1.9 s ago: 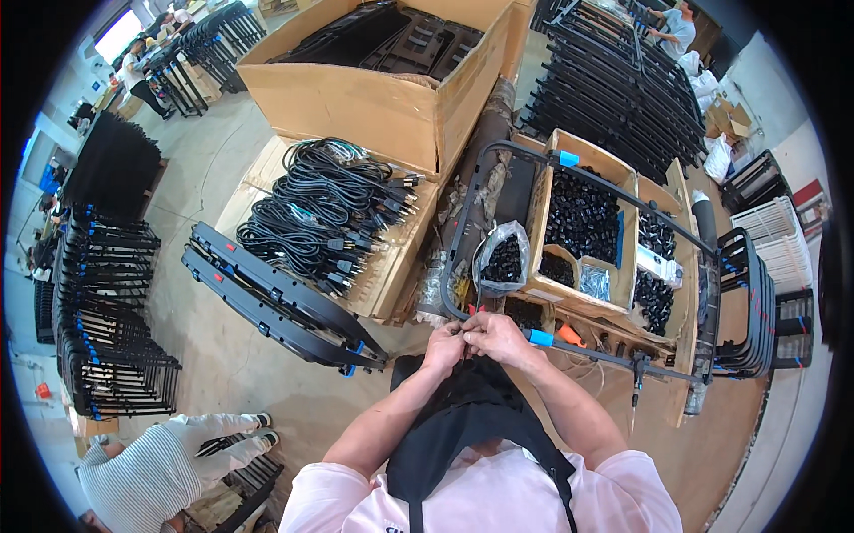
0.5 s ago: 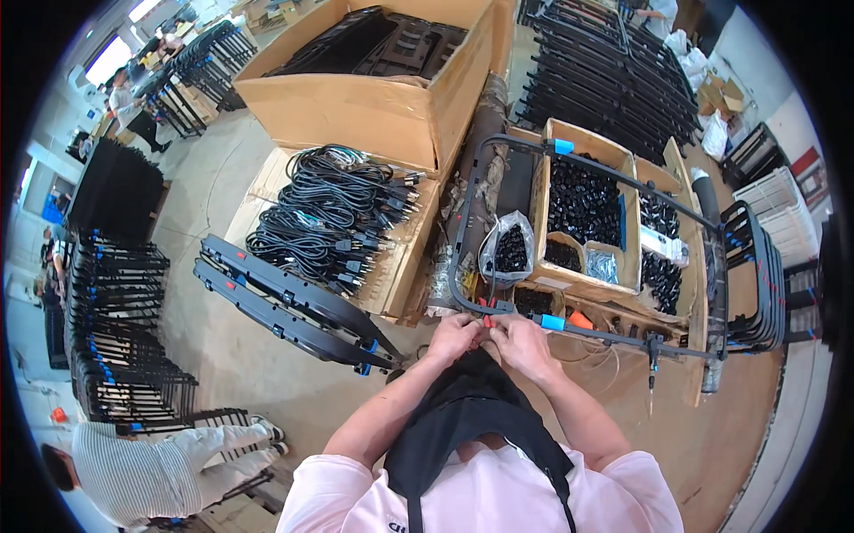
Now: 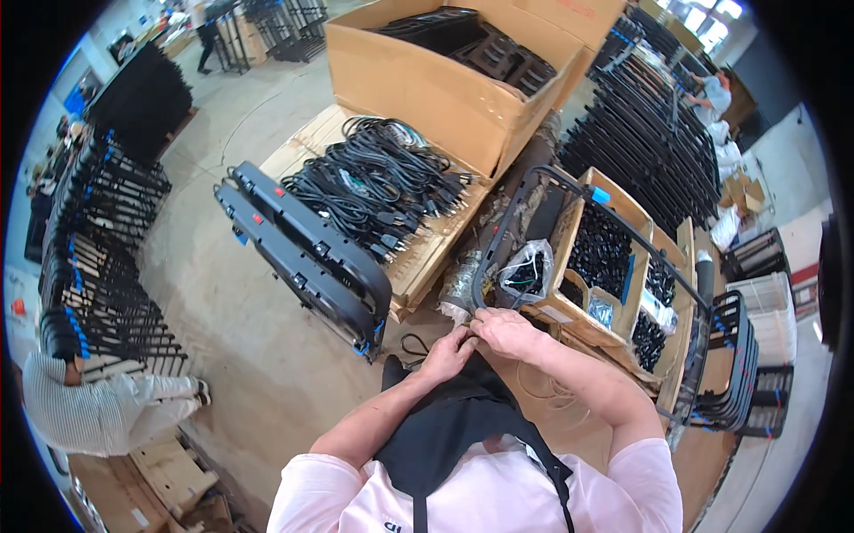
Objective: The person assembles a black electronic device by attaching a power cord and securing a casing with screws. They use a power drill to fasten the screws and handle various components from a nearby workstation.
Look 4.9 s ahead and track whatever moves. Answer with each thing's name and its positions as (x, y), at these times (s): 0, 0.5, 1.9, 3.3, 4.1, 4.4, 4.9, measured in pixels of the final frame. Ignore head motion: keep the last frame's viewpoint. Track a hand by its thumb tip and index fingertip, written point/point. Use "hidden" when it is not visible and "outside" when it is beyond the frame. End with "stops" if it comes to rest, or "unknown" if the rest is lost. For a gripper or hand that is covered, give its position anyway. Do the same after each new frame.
black power cord: (424, 346) (470, 335) (478, 344) (477, 336) (491, 314) (447, 351) (450, 348)
red-handled pliers: (491, 318) (491, 318) (491, 318) (476, 372) (492, 371) (482, 361) (488, 355)
left hand: (476, 341)/(474, 336) (470, 339)/(471, 341) (463, 349)/(464, 358) (471, 345)/(472, 344) (491, 304)/(472, 312) (510, 304)/(494, 296) (509, 297)/(496, 294)
right hand: (483, 337)/(481, 328) (486, 336)/(485, 327) (476, 354)/(489, 342) (469, 397)/(489, 368) (476, 392)/(498, 355) (472, 373)/(495, 341) (463, 368)/(492, 338)

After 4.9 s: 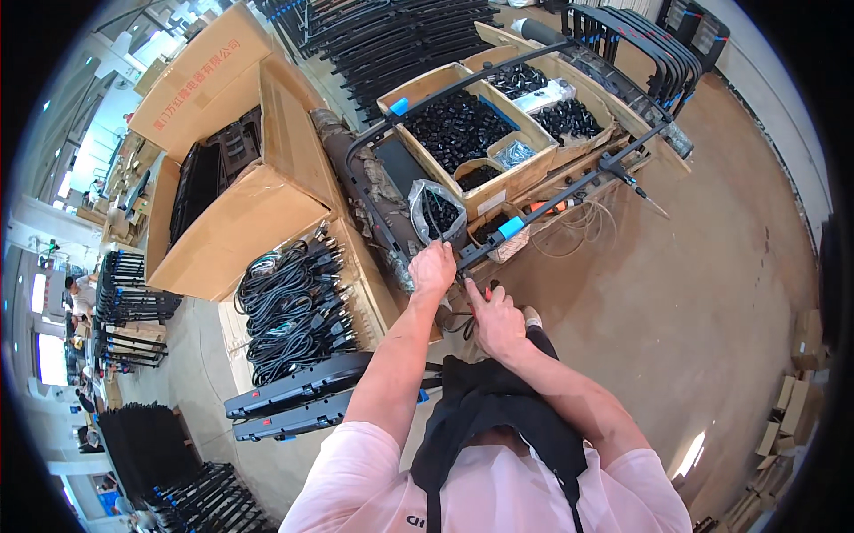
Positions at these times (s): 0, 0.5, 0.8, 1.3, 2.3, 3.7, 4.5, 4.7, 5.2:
black power cord: (466, 320) (468, 315) (480, 311) (469, 289) hidden hidden hidden hidden (472, 278)
red-handled pliers: (484, 293) (487, 301) (510, 305) (480, 286) hidden hidden hidden hidden (475, 290)
black vented plastic cover: hidden hidden hidden hidden (244, 171) (384, 192) (391, 204) (391, 205) (392, 196)
left hand: (447, 243)/(440, 253) (449, 244)/(442, 253) (447, 244)/(441, 253) (445, 248)/(438, 255) (237, 204)/(235, 207) (393, 276)/(402, 269) (429, 269)/(404, 264) (426, 269)/(402, 266) (507, 276)/(507, 275)
right hand: (486, 320)/(473, 280) (494, 321)/(487, 288) (520, 322)/(518, 314) (477, 301)/(482, 304) (537, 271)/(539, 267) (404, 170)/(400, 167) (420, 194)/(419, 183) (415, 197)/(415, 188) (528, 175)/(527, 184)

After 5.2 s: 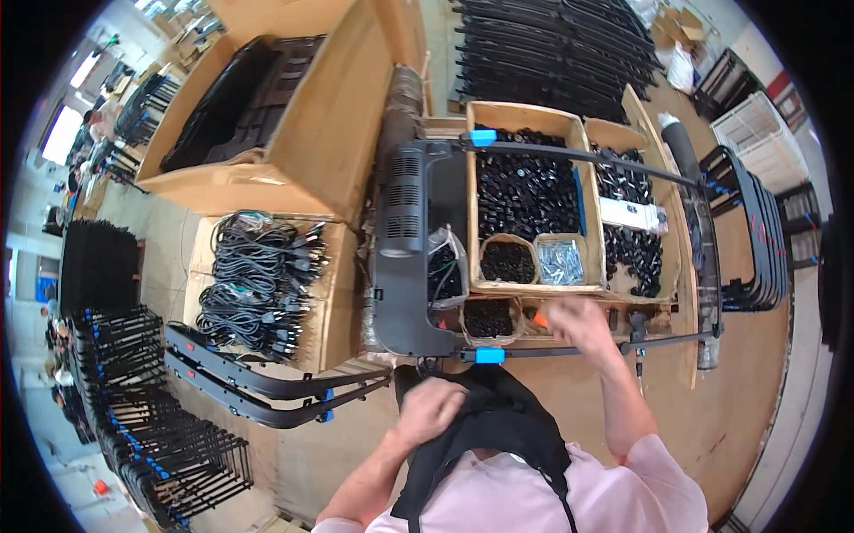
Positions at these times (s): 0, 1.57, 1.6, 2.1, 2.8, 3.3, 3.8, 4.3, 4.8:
orange power screwdriver: (542, 320) (579, 370) (580, 373) (599, 389) (615, 344) (586, 307) (555, 309) (526, 293) (500, 252)
handful of black screws: hidden hidden hidden (500, 315) (501, 310) (498, 325) (473, 325) (437, 325) (418, 290)
left hand: (455, 391)/(457, 388) (502, 306)/(501, 310) (505, 306)/(504, 312) (502, 301)/(509, 303) (499, 296)/(505, 296) (496, 313)/(501, 315) (453, 371)/(462, 382) (425, 301)/(436, 302) (409, 263)/(420, 265)
right hand: (548, 316)/(542, 318) (573, 364)/(568, 359) (572, 368)/(569, 363) (573, 397)/(590, 368) (584, 358)/(599, 324) (560, 338)/(567, 295) (532, 343)/(535, 303) (482, 324)/(482, 284) (431, 273)/(436, 231)

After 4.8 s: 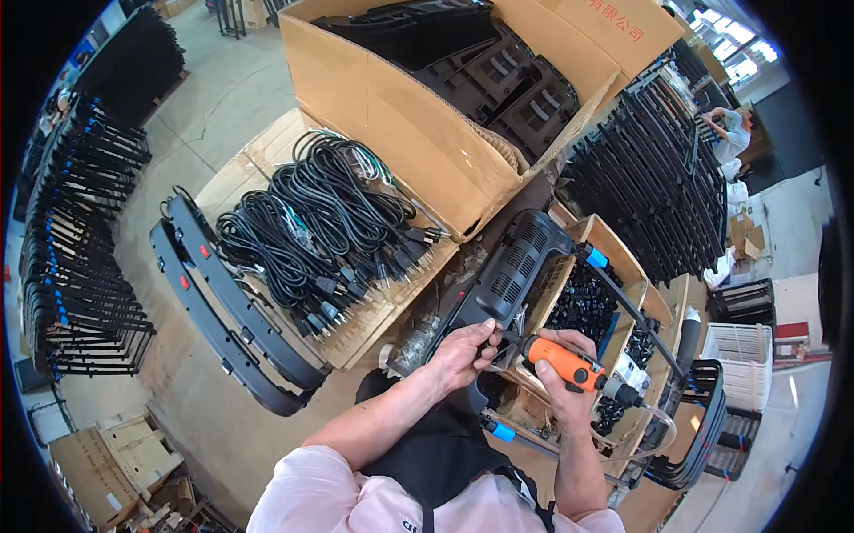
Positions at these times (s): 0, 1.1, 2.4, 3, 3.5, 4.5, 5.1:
orange power screwdriver: (567, 364) (553, 299) (527, 285) (598, 405) (591, 438) (540, 463) (523, 453)
handful of black screws: (483, 349) hidden (472, 372) (492, 399) (492, 419) (471, 436) hidden
left hand: (490, 322)/(498, 330) (466, 319)/(461, 299) (473, 342)/(488, 352) (502, 379)/(514, 379) (499, 397)/(504, 404) (477, 412)/(487, 420) (453, 419)/(461, 427)
right hand: (539, 365)/(562, 334) (523, 300)/(539, 270) (505, 293)/(517, 263) (576, 405)/(597, 375) (573, 442)/(591, 413) (515, 465)/(536, 442) (501, 454)/(517, 432)

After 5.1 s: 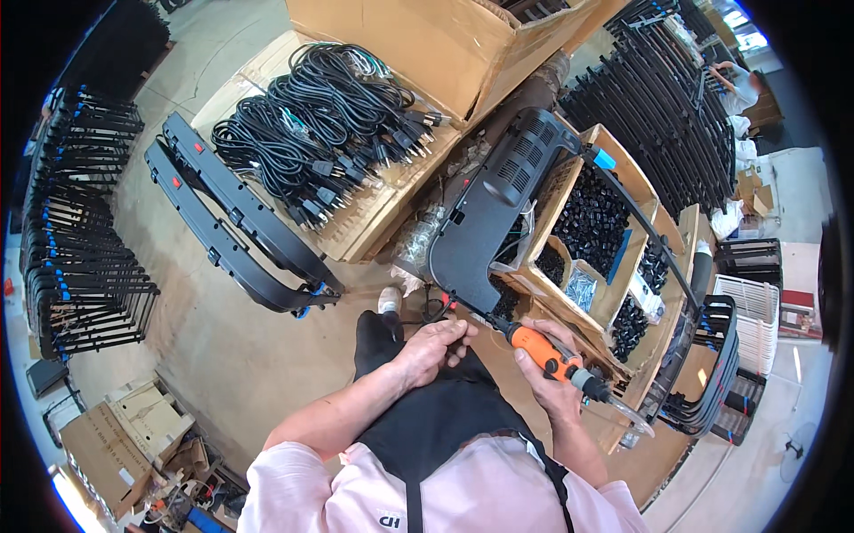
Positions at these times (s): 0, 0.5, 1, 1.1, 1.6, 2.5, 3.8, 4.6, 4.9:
orange power screwdriver: (544, 353) (529, 347) (539, 353) (535, 353) (530, 346) (496, 319) (525, 276) (490, 246) (502, 249)
handful of black screws: hidden hidden (461, 338) (461, 335) (458, 329) hidden (454, 283) (445, 288) (441, 290)
left hand: (463, 323)/(473, 333) (462, 317)/(474, 326) (466, 308)/(474, 320) (464, 305)/(473, 316) (460, 300)/(473, 309) (456, 314)/(470, 319) (449, 254)/(466, 261) (452, 272)/(467, 283) (439, 258)/(449, 270)
right hand: (520, 355)/(536, 327) (503, 347)/(513, 324) (509, 355)/(526, 324) (506, 356)/(523, 326) (502, 350)/(517, 318) (469, 323)/(475, 297) (492, 282)/(507, 243) (457, 251)/(463, 227) (475, 256)/(491, 219)

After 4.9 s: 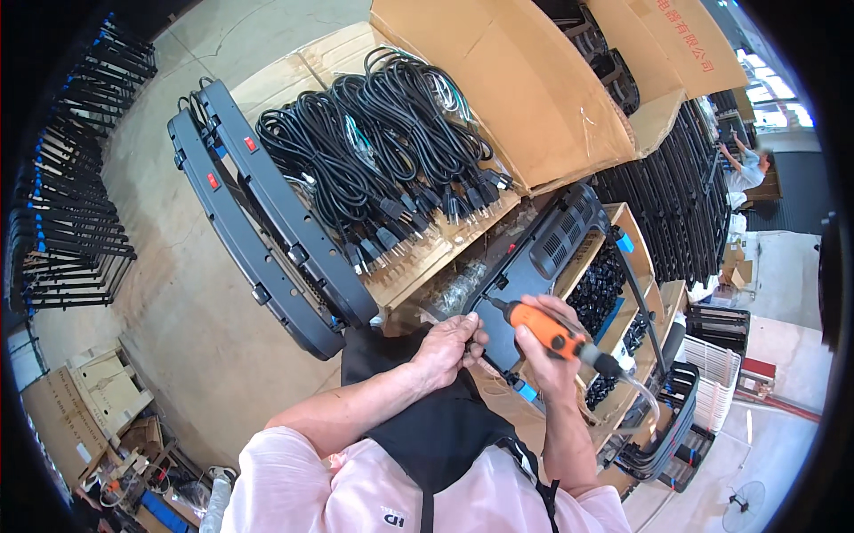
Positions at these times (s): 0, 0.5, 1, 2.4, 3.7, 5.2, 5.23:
orange power screwdriver: (547, 330) (614, 342) (665, 297) (662, 235) (657, 217) (661, 225) (661, 226)
handful of black screws: (470, 345) (534, 313) (589, 295) (589, 260) (596, 240) (576, 231) (576, 231)
left hand: (474, 314)/(480, 327) (534, 280)/(541, 293) (585, 270)/(596, 279) (595, 237)/(598, 246) (592, 221)/(603, 229) (572, 204)/(580, 213) (572, 203)/(580, 212)
right hand: (521, 331)/(542, 301) (590, 344)/(613, 316) (651, 291)/(662, 273) (649, 229)/(654, 216) (642, 212)/(649, 197) (647, 225)/(652, 201) (646, 226)/(651, 202)

